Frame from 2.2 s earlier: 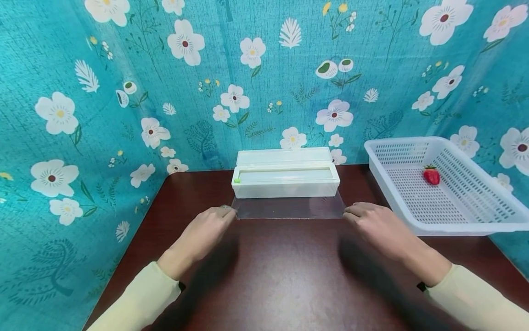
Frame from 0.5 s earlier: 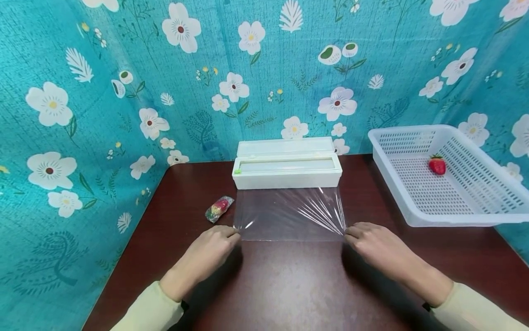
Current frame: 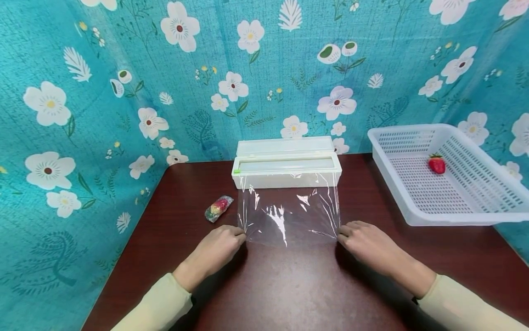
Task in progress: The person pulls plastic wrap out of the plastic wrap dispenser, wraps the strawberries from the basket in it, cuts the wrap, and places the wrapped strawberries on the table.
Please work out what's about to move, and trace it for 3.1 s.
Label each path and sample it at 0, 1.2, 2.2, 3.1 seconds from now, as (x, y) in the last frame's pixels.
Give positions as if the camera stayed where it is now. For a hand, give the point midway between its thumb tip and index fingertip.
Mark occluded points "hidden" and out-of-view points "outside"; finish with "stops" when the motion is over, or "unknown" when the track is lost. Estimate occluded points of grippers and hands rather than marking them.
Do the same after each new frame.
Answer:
left hand: (245, 240) (250, 249) (247, 251) (259, 220)

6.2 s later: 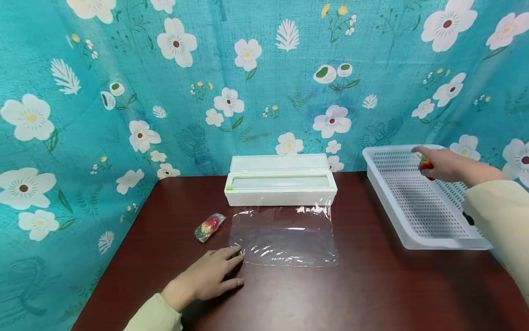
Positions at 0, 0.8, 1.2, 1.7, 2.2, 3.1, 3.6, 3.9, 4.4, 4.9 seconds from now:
red strawberry: (427, 166) (335, 192) (321, 209) (292, 231) (283, 223) (281, 228) stops
left hand: (248, 268) (249, 266) (263, 245) (293, 232) (286, 227) (286, 230) (282, 228) (265, 234) (245, 261) (245, 261)
right hand: (424, 164) (333, 191) (323, 211) (300, 235) (295, 229) (292, 234) (298, 232) (321, 239) (337, 250) (332, 249)

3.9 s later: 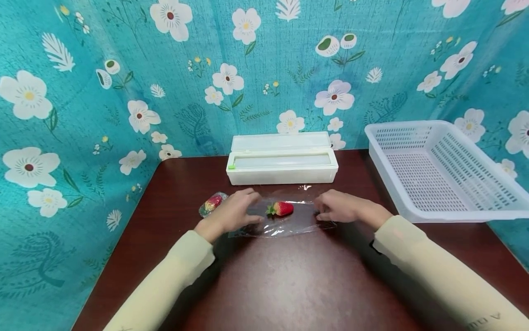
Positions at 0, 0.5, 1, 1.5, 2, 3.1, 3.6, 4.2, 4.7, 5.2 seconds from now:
clear plastic wrap sheet: (284, 216) (285, 214) (285, 213) (284, 211) (285, 210) (286, 204) stops
left hand: (267, 213) (248, 239) (248, 239) (244, 239) (240, 231) (241, 218) (244, 211) stops
right hand: (322, 217) (338, 228) (332, 227) (336, 231) (338, 228) (340, 220) (339, 211) (337, 204) (334, 203) (335, 209)

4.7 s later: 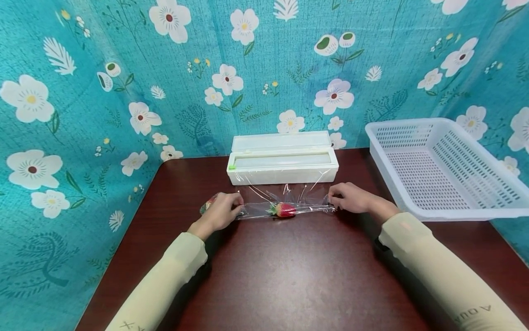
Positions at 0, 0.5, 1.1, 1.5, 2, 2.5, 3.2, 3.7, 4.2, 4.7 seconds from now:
left hand: (247, 207) (248, 209) (249, 210) (249, 210) (253, 205) (262, 216) (250, 214) (253, 218) (245, 220) (251, 216)
right hand: (335, 202) (335, 209) (332, 210) (330, 209) (327, 202) (316, 213) (320, 213) (325, 211) (331, 214) (331, 213)

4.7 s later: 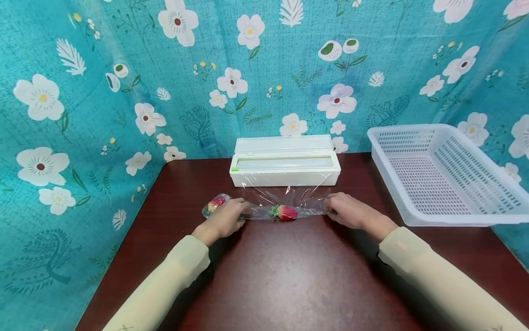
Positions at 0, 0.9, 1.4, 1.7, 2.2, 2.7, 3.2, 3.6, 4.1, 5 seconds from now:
clear plastic wrap sheet: (286, 203) (286, 201) (286, 199) (286, 199) (286, 198) (286, 194) stops
red strawberry: (285, 212) (285, 209) (285, 206) (286, 205) (284, 202) (284, 196) stops
left hand: (253, 218) (250, 214) (250, 210) (250, 208) (251, 202) (252, 196) (253, 196) (253, 195) (251, 198) (246, 184)
right hand: (332, 215) (336, 213) (335, 209) (335, 206) (333, 201) (332, 196) stops

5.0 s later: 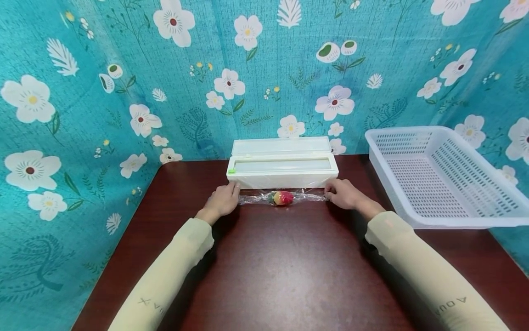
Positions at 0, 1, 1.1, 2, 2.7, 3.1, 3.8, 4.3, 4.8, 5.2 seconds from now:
left hand: (244, 187) (248, 199) (248, 198) (254, 197) (249, 204) (249, 198) (252, 202) (242, 191) (239, 170) (242, 167)
right hand: (332, 195) (331, 201) (331, 201) (327, 199) (328, 204) (328, 198) (327, 202) (316, 196) (269, 171) (238, 172)

